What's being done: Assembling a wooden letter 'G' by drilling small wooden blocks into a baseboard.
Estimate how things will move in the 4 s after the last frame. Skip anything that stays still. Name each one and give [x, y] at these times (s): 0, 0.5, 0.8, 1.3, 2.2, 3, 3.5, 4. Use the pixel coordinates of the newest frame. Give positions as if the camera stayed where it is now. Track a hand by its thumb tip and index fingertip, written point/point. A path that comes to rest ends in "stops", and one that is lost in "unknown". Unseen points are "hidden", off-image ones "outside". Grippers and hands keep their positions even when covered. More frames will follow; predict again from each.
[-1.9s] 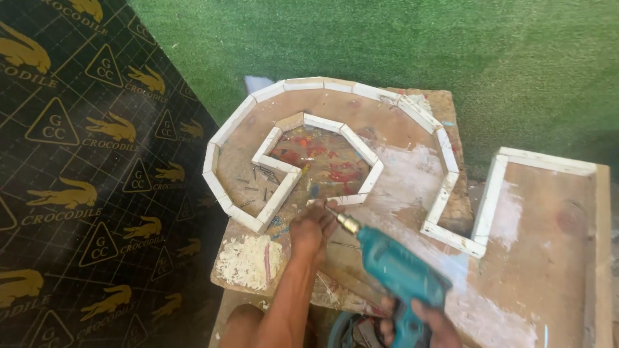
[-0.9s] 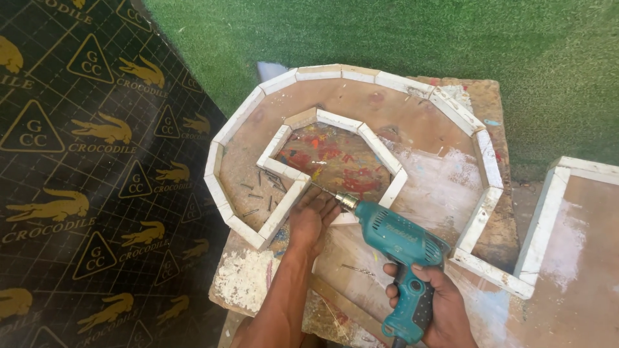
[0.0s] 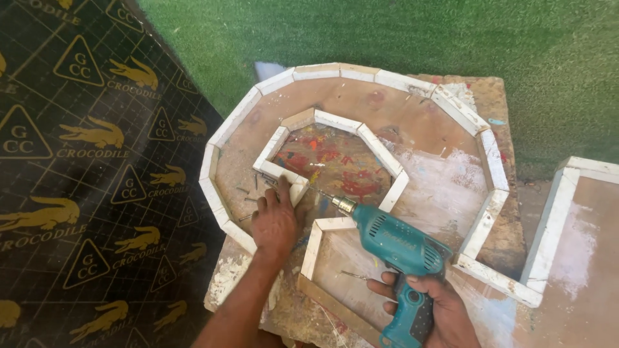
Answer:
teal electric drill: [400, 246] [402, 243] [400, 243] [400, 242] [394, 237] [390, 233] stops
left hand: [308, 205]/[280, 177] [290, 205]/[279, 171] [288, 203]/[281, 172] [293, 204]/[281, 172] [295, 204]/[282, 173] [298, 202]/[282, 172] [303, 201]/[284, 172] [304, 200]/[284, 172]
right hand: [411, 281]/[395, 269] [412, 280]/[398, 269] [408, 283]/[397, 272] [408, 281]/[396, 271] [403, 275]/[392, 265] [397, 271]/[388, 261] [394, 269]/[386, 259] [390, 265]/[382, 256]

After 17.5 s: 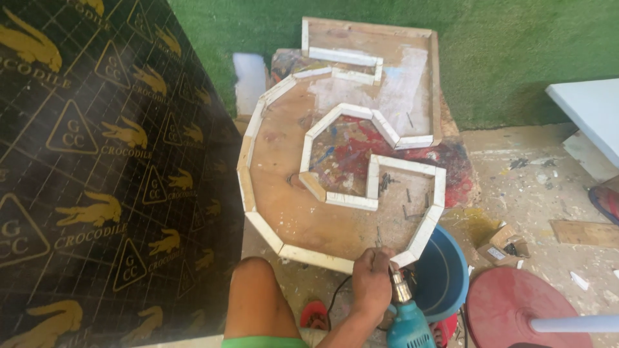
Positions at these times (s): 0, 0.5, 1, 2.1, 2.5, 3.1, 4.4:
teal electric drill: hidden hidden [387, 309] [363, 307] [360, 305] [385, 334] [379, 322]
left hand: [384, 251]/[395, 257] [382, 253]/[395, 256] [343, 208]/[362, 187] [368, 219]/[372, 226] [364, 217]/[368, 221] [372, 216]/[371, 213] [370, 217]/[372, 220]

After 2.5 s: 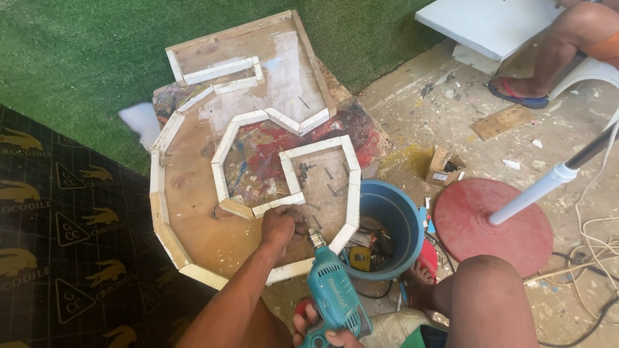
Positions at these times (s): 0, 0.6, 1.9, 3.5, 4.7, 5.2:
teal electric drill: [334, 292] [368, 304] [355, 299] [385, 289] hidden hidden
left hand: [297, 214]/[302, 214] [303, 209]/[301, 206] [301, 212]/[304, 213] [327, 204]/[328, 207] [306, 214]/[314, 224] [303, 212]/[310, 223]
right hand: [331, 327]/[308, 310] [378, 334]/[359, 312] [358, 339]/[333, 322] [381, 337]/[362, 315] unknown

